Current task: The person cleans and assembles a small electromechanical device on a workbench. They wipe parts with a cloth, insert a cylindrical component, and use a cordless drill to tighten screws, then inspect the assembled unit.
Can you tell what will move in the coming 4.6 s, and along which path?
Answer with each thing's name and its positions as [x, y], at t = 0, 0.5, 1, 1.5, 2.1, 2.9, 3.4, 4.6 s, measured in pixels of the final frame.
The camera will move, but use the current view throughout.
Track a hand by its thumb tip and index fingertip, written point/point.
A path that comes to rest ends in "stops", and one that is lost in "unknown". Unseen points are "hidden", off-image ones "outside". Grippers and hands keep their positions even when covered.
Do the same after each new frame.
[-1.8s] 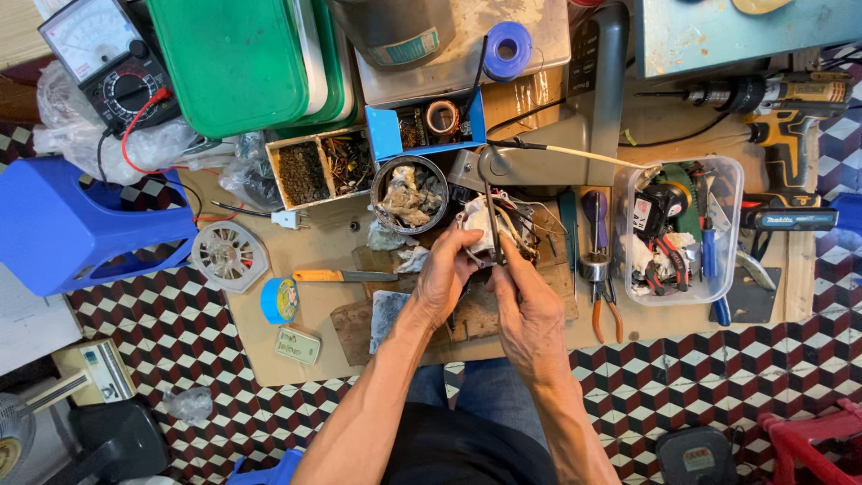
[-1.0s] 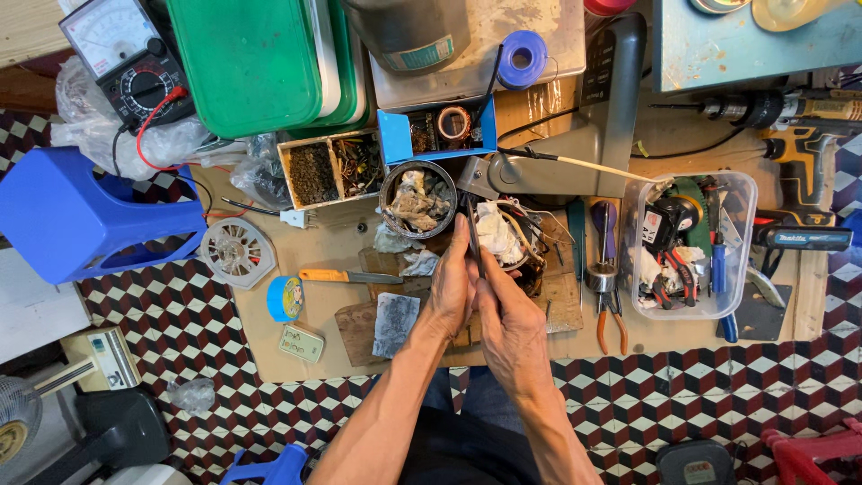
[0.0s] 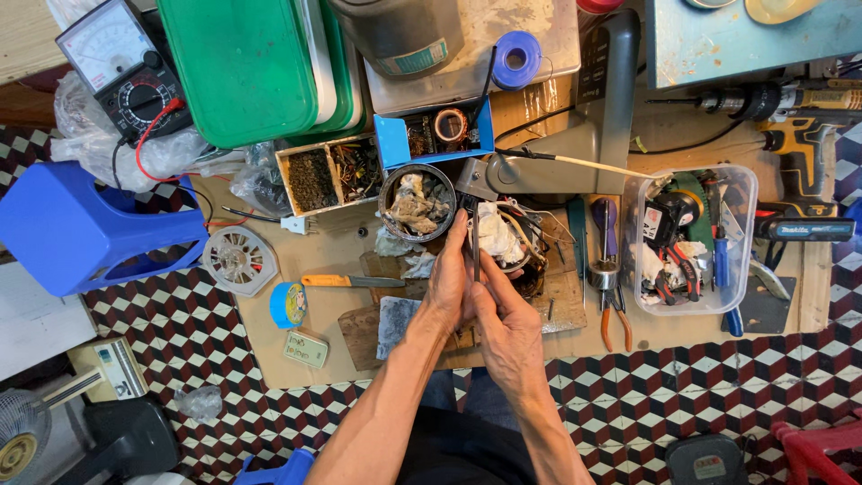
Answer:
left hand: [459, 209]/[486, 242] [460, 217]/[498, 222] [467, 224]/[502, 228] [470, 223]/[510, 230] [473, 226]/[512, 229] [466, 229]/[504, 229] [455, 215]/[492, 217] [447, 207]/[489, 208]
right hand: [478, 292]/[481, 255] [472, 298]/[481, 260] [476, 288]/[485, 250] [478, 287]/[490, 245] [472, 296]/[490, 257] [483, 295]/[489, 255] [497, 291]/[489, 243] [495, 276]/[484, 237]

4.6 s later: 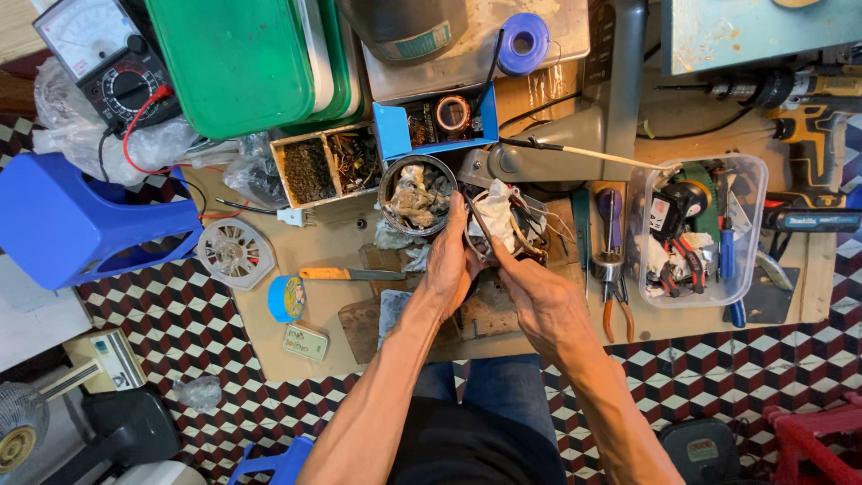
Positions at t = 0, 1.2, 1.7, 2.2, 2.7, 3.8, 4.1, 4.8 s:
left hand: [451, 200]/[494, 201] [453, 193]/[492, 216] [454, 198]/[480, 240] [459, 206]/[503, 208] [458, 208]/[499, 221] [453, 204]/[492, 228] [457, 211]/[503, 214] [454, 204]/[491, 218]
right hand: [502, 272]/[491, 232] [498, 266]/[487, 226] [486, 272]/[487, 226] [481, 282]/[481, 241] [483, 275]/[486, 234] [480, 273]/[480, 231] [470, 280]/[477, 241] [491, 282]/[484, 239]

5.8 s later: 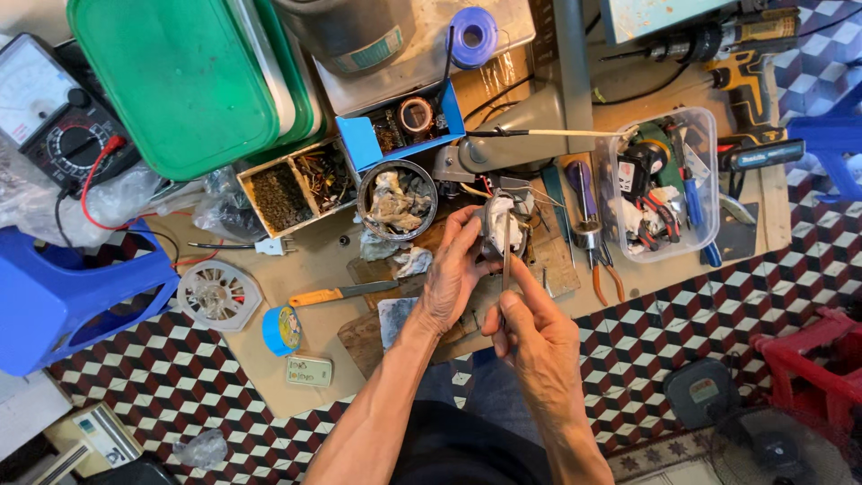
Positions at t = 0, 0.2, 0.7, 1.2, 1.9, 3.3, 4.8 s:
thin metal file: [506, 251] [515, 257] [518, 262] [531, 274] [533, 258] [542, 269] hidden
grey metal motor end cover: [500, 228] [504, 227] [504, 225] [513, 228] [518, 232] [521, 229] [537, 217]
crumpled white wiping cloth: [501, 221] [506, 223] [515, 222] [525, 222] [531, 226] [533, 220] [554, 200]
left hand: [471, 223]/[484, 211] [482, 223]/[491, 217] [504, 235]/[497, 222] [524, 243]/[510, 230] [533, 246]/[518, 234] [534, 242]/[518, 231] [583, 226]/[502, 203]
right hand: [509, 298]/[509, 260] [514, 303]/[518, 262] [521, 308]/[527, 273] [533, 321]/[538, 287] [538, 308]/[541, 274] [537, 318]/[548, 275] [573, 223]/[561, 210]

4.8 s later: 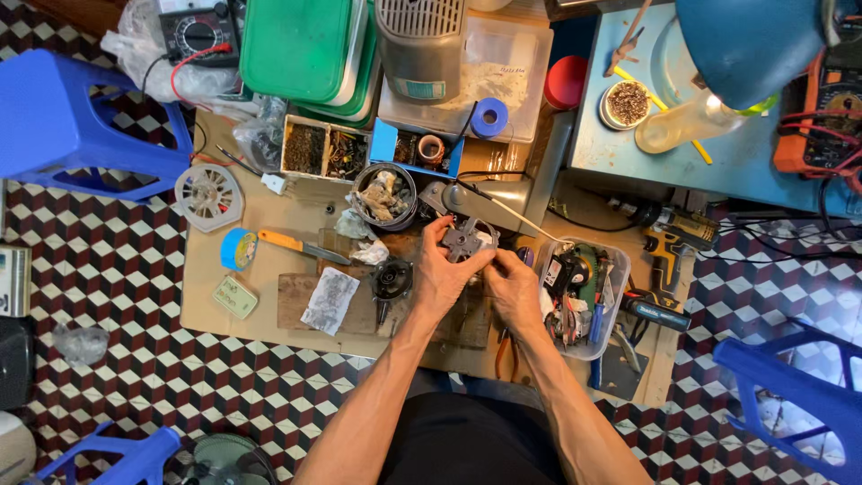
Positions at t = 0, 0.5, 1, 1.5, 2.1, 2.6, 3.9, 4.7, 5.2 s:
grey metal motor end cover: [466, 242] [458, 246] [455, 245] [446, 240] [454, 242] [457, 226] [432, 230] [442, 232] [433, 228]
crumpled white wiping cloth: [485, 241] [478, 229] [464, 241] [456, 233] [475, 242] [468, 250] [441, 224] [515, 296] [306, 236]
left hand: [487, 256]/[449, 221] [477, 263]/[445, 219] [474, 272]/[447, 213] [472, 269]/[437, 210] [480, 267]/[441, 209] [447, 227]/[450, 216] [408, 219]/[426, 220] [413, 220]/[436, 221] [410, 206]/[436, 226]
right hand: [489, 262]/[487, 251] [486, 233]/[485, 219] [460, 265]/[458, 252] [447, 225]/[453, 219] [466, 246]/[467, 239] [470, 241]/[468, 236] [433, 237]/[430, 221] [520, 287]/[518, 281] [353, 347]/[351, 322]

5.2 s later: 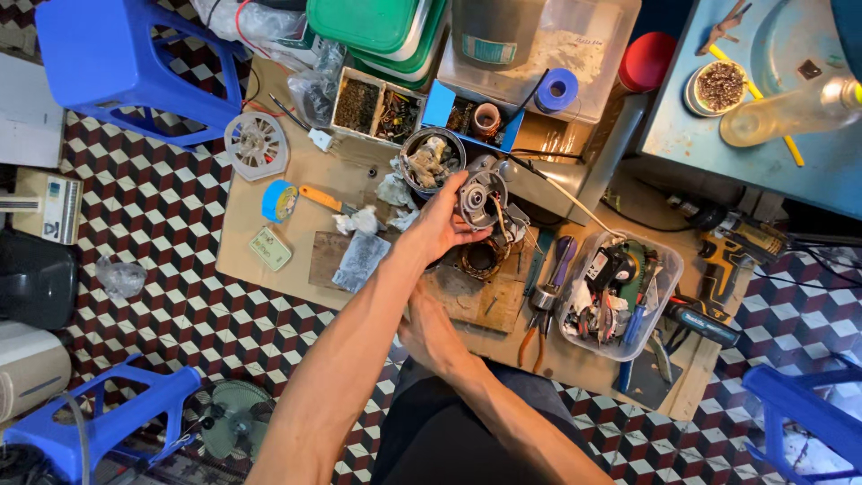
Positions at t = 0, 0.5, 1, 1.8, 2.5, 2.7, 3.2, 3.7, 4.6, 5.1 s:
grey metal motor end cover: [482, 199] [484, 222] [503, 246] [508, 244] [503, 254] [497, 250] [492, 249] [492, 256] [492, 251] [487, 244]
left hand: [462, 172]/[485, 198] [472, 210]/[481, 204] [501, 280]/[496, 240] [485, 226]/[497, 211] [492, 210]/[491, 205] [497, 206]/[498, 199] [495, 205]/[501, 196] [492, 205]/[497, 196] [488, 210]/[488, 202] [488, 213]/[488, 203]
right hand: [388, 308]/[388, 282] [546, 269]/[530, 265] [495, 257]/[529, 246] [486, 255]/[544, 233] [482, 264]/[534, 245] [470, 261]/[528, 245] [467, 267]/[533, 234] [467, 276]/[528, 244] [466, 263]/[524, 244] [456, 244]/[516, 244]

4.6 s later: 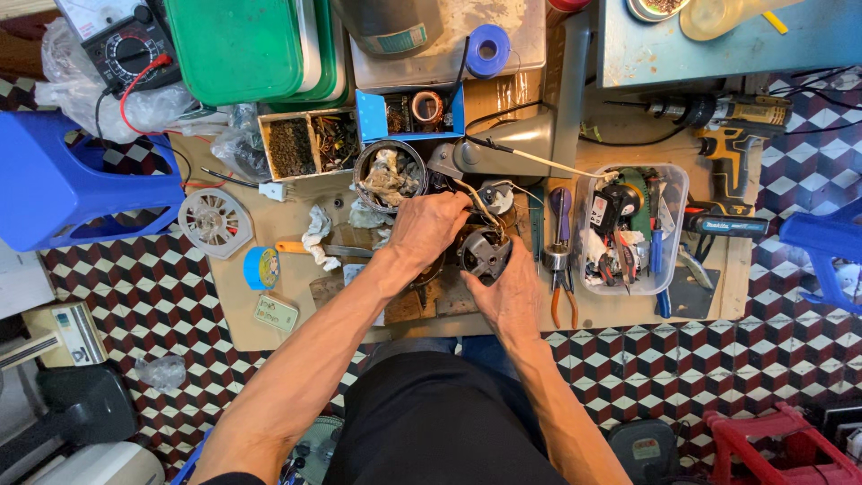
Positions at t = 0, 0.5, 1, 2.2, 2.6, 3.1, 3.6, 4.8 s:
left hand: [464, 215]/[461, 208] [465, 218]/[462, 207] [444, 280]/[446, 232] [484, 277]/[497, 223] [498, 279]/[505, 220] [487, 282]/[497, 226] [479, 289]/[494, 228] [481, 356]/[475, 316]
right hand: [464, 275]/[514, 234] [446, 260]/[506, 237] [449, 254]/[516, 235] [531, 271]/[524, 262] [536, 263]/[527, 252] [540, 296]/[531, 288] [461, 337]/[461, 327] outside/[515, 475]

